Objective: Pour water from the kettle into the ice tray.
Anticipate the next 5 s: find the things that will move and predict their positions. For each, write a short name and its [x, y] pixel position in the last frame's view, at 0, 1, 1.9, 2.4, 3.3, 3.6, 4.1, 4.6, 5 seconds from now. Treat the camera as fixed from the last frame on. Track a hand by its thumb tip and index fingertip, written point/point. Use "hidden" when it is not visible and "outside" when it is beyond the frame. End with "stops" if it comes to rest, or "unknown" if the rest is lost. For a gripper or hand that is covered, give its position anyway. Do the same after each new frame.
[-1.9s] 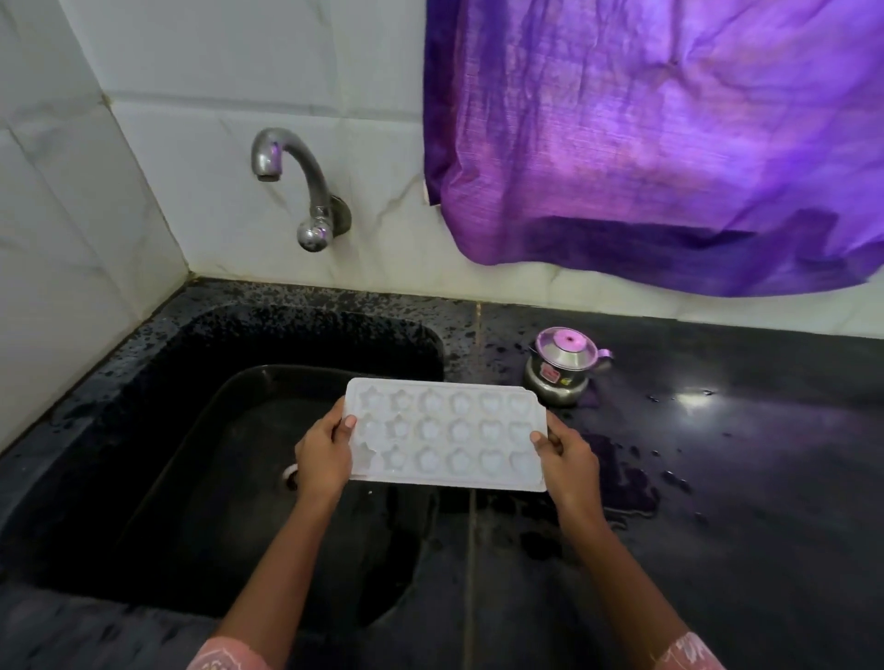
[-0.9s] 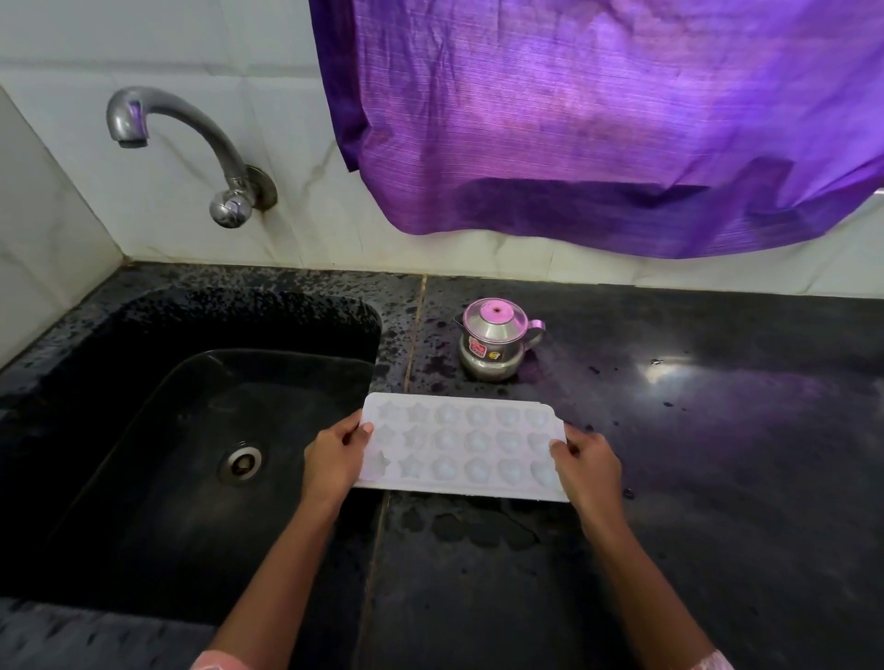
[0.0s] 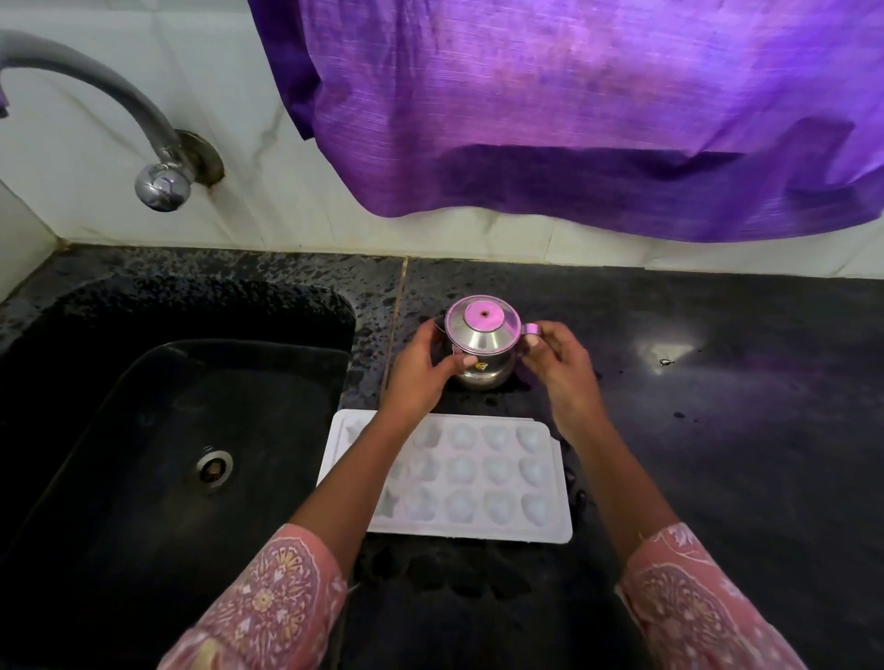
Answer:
small steel kettle with lid: [482, 341] [587, 418] [609, 449] [609, 449] [584, 444] [571, 445] [575, 445] [569, 445] [546, 442]
left hand: [470, 359]/[454, 321] [436, 459]/[406, 385] [394, 526]/[331, 410] [395, 531]/[331, 410] [394, 531]/[333, 413] [396, 527]/[333, 413] [393, 526]/[332, 412] [399, 529]/[332, 412] [399, 533]/[332, 413]
right hand: [526, 338]/[520, 333] [652, 367]/[655, 385] [641, 395]/[658, 412] [638, 395]/[655, 411] [621, 383]/[633, 403] [599, 382]/[613, 401] [605, 383]/[621, 400] [606, 383]/[621, 400] [584, 380]/[595, 397]

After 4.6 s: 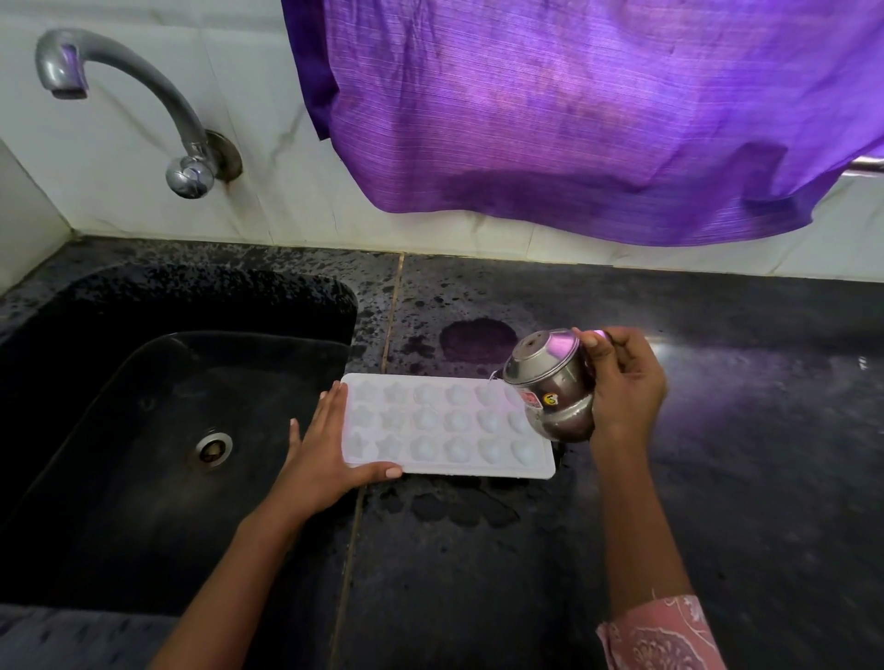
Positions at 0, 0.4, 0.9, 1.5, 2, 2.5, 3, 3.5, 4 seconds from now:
small steel kettle with lid: [551, 384] [532, 382] [520, 383] [515, 383] [504, 383] [486, 382] [482, 380] [479, 379] [462, 376]
right hand: [580, 330]/[592, 339] [562, 328]/[571, 337] [543, 328]/[552, 336] [537, 327]/[545, 335] [534, 325]/[540, 334] [507, 323]/[512, 328] [500, 320]/[507, 326] [503, 319]/[510, 324] [485, 316]/[493, 323]

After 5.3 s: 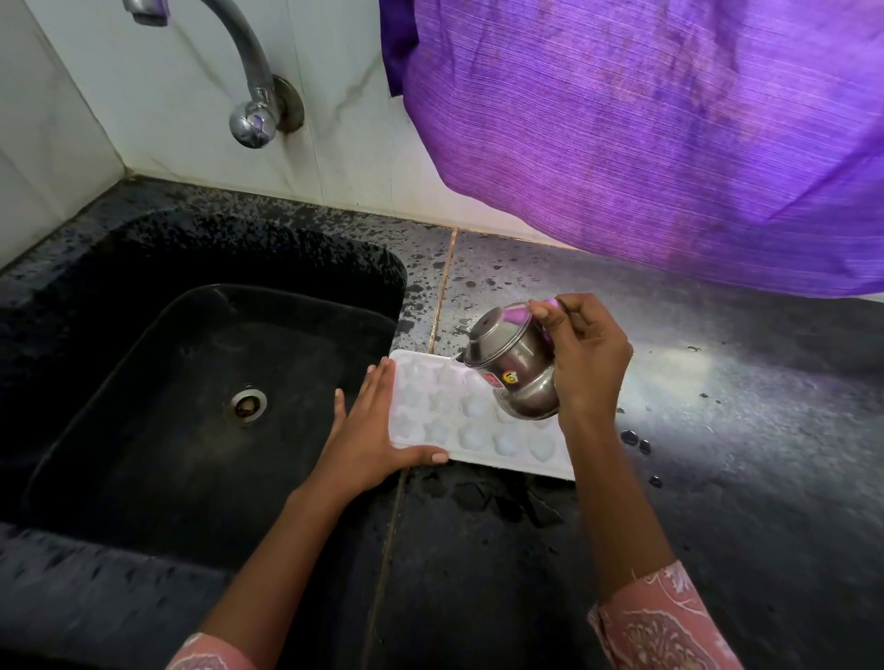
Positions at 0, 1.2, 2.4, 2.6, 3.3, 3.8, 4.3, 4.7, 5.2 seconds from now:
small steel kettle with lid: [514, 361] [482, 350] [627, 403] [646, 420] [654, 434] [658, 434] [649, 424] [634, 418] [634, 416]
right hand: [537, 299]/[546, 303] [495, 287]/[505, 291] [673, 343]/[684, 354] [686, 362]/[702, 374] [685, 376]/[701, 384] [692, 373]/[705, 381] [689, 366]/[705, 372] [660, 360]/[677, 365] [660, 356]/[679, 361]

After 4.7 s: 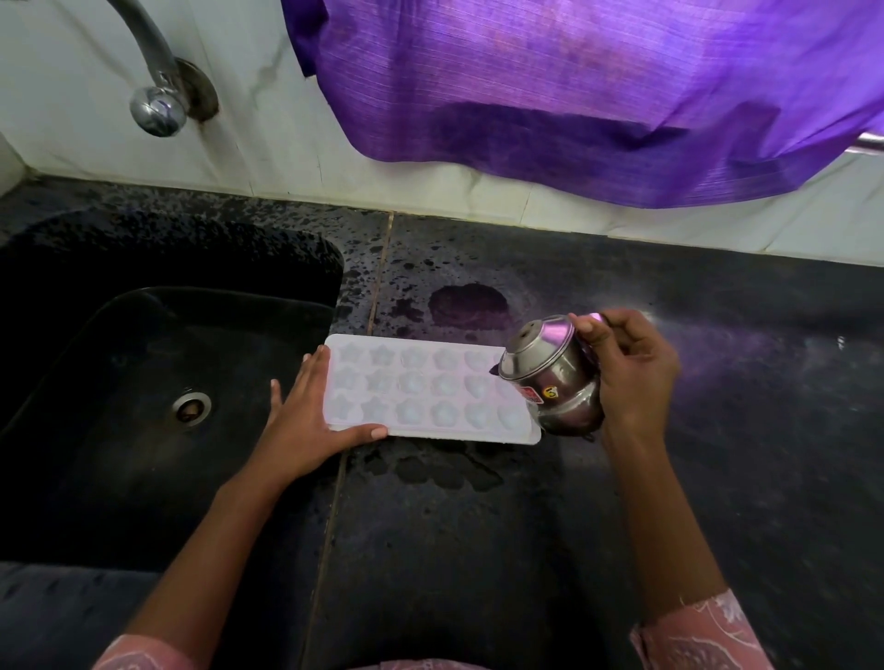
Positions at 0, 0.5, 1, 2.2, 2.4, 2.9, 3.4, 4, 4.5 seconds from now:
small steel kettle with lid: [554, 374] [553, 372] [549, 369] [515, 364] [513, 365] [494, 356] [483, 356] [481, 351] [471, 352]
right hand: [575, 317]/[587, 320] [573, 313]/[587, 315] [579, 308]/[588, 310] [528, 299]/[538, 303] [532, 301]/[542, 302] [514, 292]/[523, 293] [496, 292]/[502, 292] stops

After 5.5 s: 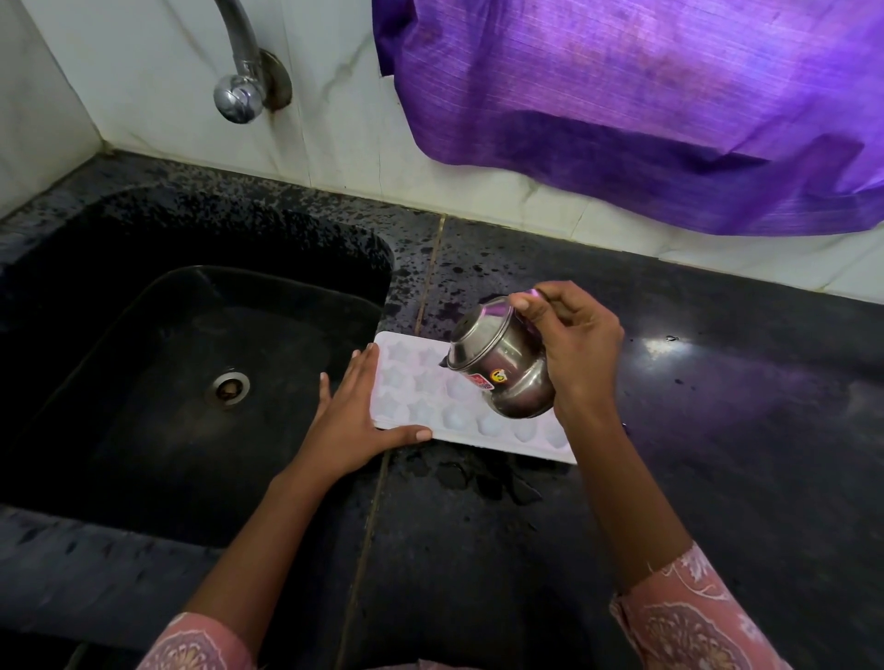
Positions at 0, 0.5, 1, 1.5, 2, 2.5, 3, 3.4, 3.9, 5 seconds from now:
small steel kettle with lid: [503, 359] [501, 360] [481, 351] [466, 351] [464, 346] [469, 352] [564, 384] [628, 436] [644, 449] [634, 433]
right hand: [511, 294]/[522, 294] [516, 297]/[525, 296] [500, 289]/[509, 289] [471, 291]/[480, 289] [463, 285]/[474, 284] [485, 290]/[492, 291] [597, 323]/[609, 328] [662, 378]/[677, 383] [673, 391]/[690, 392] [669, 377]/[681, 376]

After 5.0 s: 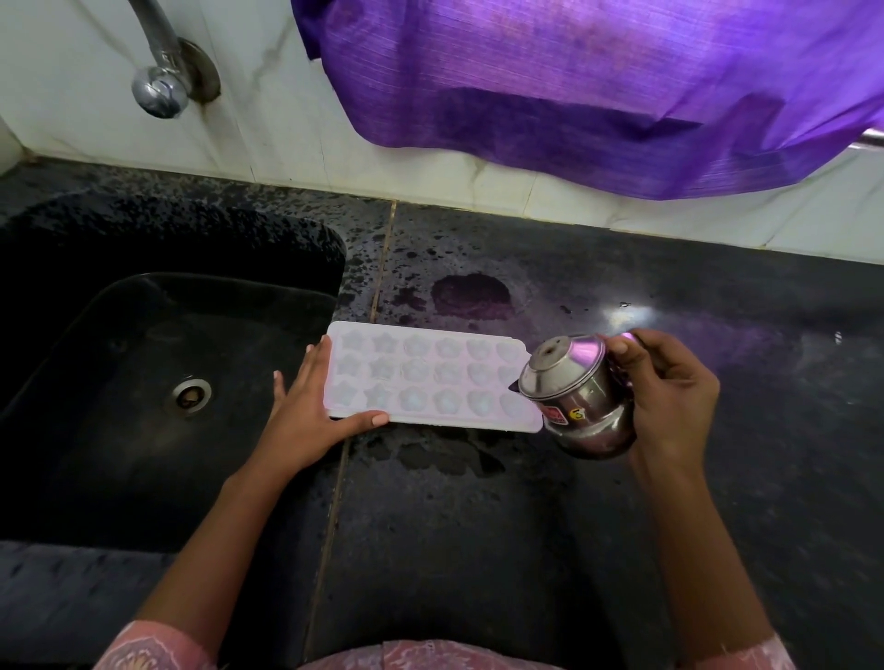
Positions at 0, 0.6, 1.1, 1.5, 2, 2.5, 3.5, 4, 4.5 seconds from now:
small steel kettle with lid: [579, 394] [561, 390] [561, 387] [559, 382] [527, 379] [522, 376] [522, 372] [492, 371] [483, 369]
right hand: [607, 337]/[617, 334] [574, 330]/[589, 319] [574, 324]/[590, 318] [589, 319]/[598, 319] [540, 320]/[552, 320] [528, 315]/[538, 314] [540, 307]/[552, 306] [501, 310]/[511, 308] [480, 310]/[488, 306]

